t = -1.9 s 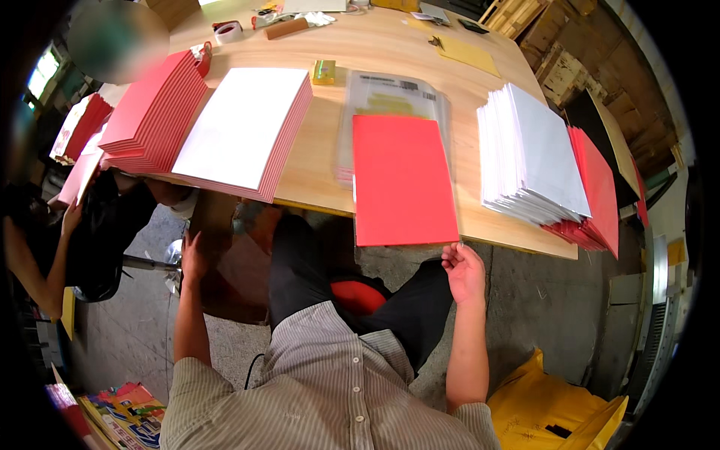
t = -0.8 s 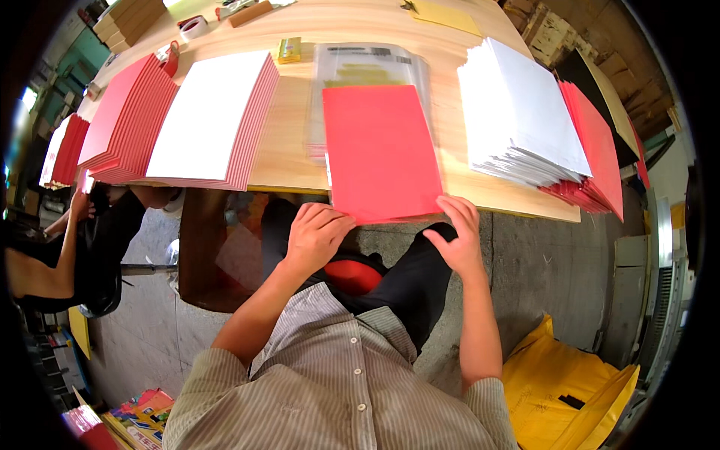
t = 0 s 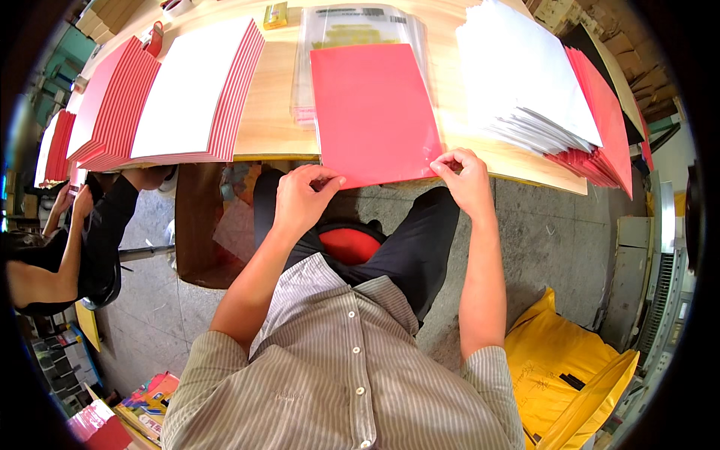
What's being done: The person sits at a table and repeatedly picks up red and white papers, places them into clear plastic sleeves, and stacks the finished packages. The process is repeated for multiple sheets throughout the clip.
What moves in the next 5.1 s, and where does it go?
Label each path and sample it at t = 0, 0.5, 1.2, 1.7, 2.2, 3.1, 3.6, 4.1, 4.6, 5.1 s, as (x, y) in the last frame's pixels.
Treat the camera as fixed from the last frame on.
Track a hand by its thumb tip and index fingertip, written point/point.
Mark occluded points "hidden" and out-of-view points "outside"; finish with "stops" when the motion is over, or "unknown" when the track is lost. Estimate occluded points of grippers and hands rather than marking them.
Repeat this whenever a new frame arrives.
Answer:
red paper pack in clear sleeve: (375, 114) (374, 112) (377, 112) (376, 111) (373, 112) (478, 56) (607, 117) stops
left hand: (339, 181)/(332, 176) (335, 179)/(328, 178) (336, 174)/(326, 176) (339, 166)/(347, 176) (338, 162)/(350, 170) (325, 174)/(334, 165) (332, 214)/(334, 204) (319, 221)/(322, 214) (324, 236)/(324, 229) (319, 243)/(320, 235)
right hand: (434, 164)/(441, 164) (434, 160)/(443, 164) (442, 154)/(450, 157) (405, 169)/(410, 149) (454, 189)/(454, 178) (539, 146)/(532, 145) (626, 167)/(623, 167) (628, 176)/(621, 186) (542, 119)/(552, 105) (542, 122)/(556, 107)

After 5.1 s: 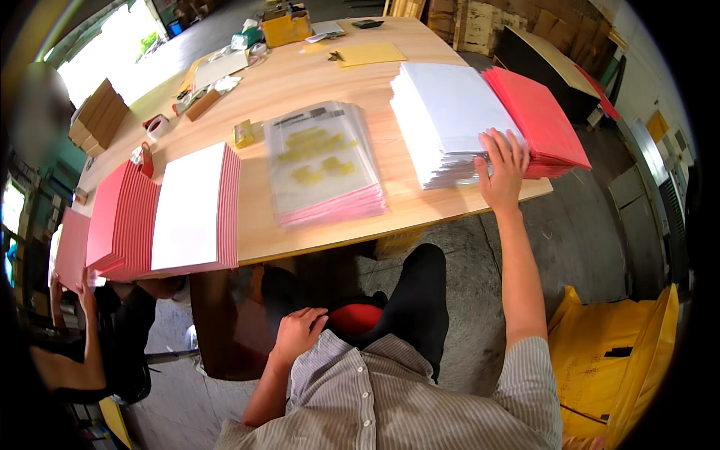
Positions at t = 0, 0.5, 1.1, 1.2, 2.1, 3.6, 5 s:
left hand: (325, 318)/(325, 312) (220, 269)/(208, 249) (202, 255)/(203, 245) stops
right hand: (477, 156)/(486, 135) (479, 168)/(491, 138) (351, 213)/(353, 179) (352, 213)/(353, 179) unknown

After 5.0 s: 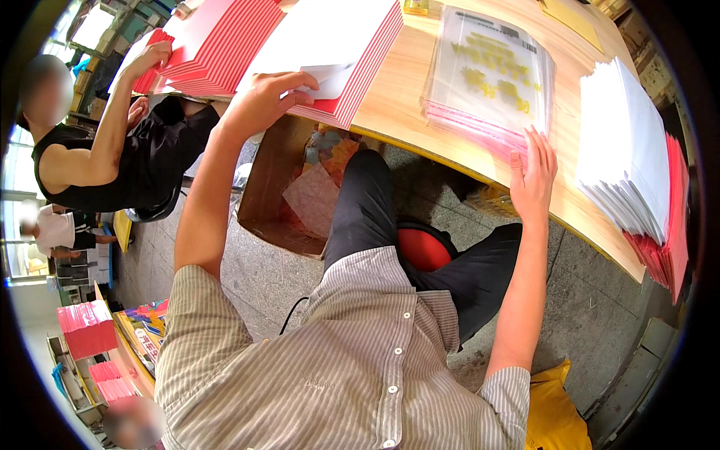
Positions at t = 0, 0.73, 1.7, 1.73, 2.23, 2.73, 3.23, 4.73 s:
bunch of white paper sheets: (324, 36) (326, 34) (327, 17) (325, 12) (504, 75) (504, 117) (501, 120) (496, 267)
left hand: (309, 98)/(313, 87) (308, 94)/(316, 69) (285, 62)/(293, 44) (276, 54)/(282, 37) (397, 18)/(388, 4) (437, 74)/(438, 60) (442, 96)/(442, 76) (482, 122)/(485, 99)
right hand: (512, 150)/(526, 129) (511, 149)/(526, 129) (526, 152)/(539, 133) (532, 154)/(544, 136) (564, 168)/(601, 132) (554, 166)/(559, 153) (546, 175)/(554, 152) (510, 335)/(525, 315)

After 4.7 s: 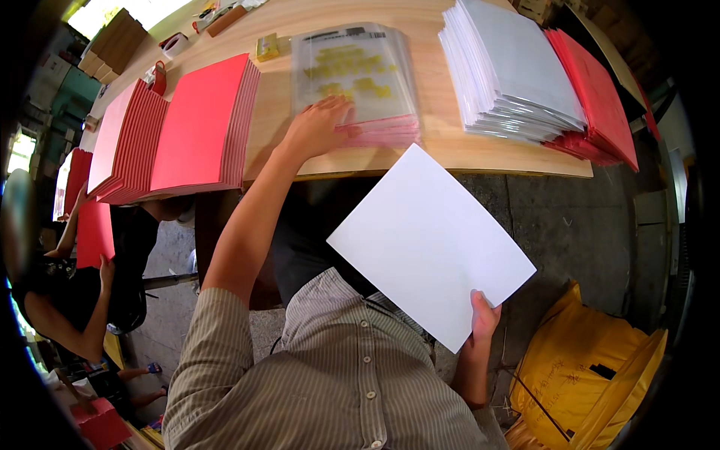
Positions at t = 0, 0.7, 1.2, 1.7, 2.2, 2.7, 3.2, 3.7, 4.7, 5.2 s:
bunch of white paper sheets: (430, 242) (429, 242) (429, 244) (424, 246) (415, 250) (412, 247) (408, 246) (434, 242) (443, 239) (443, 237)
clear plastic sleeve with yellow print: (351, 79) (351, 83) (348, 83) (349, 84) (349, 83) (347, 83) (349, 84) (351, 120) stops
left hand: (352, 126)/(348, 104) (348, 136)/(347, 129) (350, 143)/(349, 138) (352, 146)/(348, 141) (344, 144)/(346, 139) (345, 146)/(345, 143) (349, 151)/(348, 151) (359, 187)/(361, 183) (355, 199)/(367, 188) (349, 204)/(366, 190)
right hand: (475, 294)/(483, 269) (475, 290)/(479, 267) (477, 293)/(480, 270) (474, 294)/(476, 270) (464, 293)/(470, 270) (462, 289)/(467, 266) (460, 283)/(464, 261) (478, 287)/(483, 266) (477, 289)/(480, 273) (476, 287)/(479, 271)

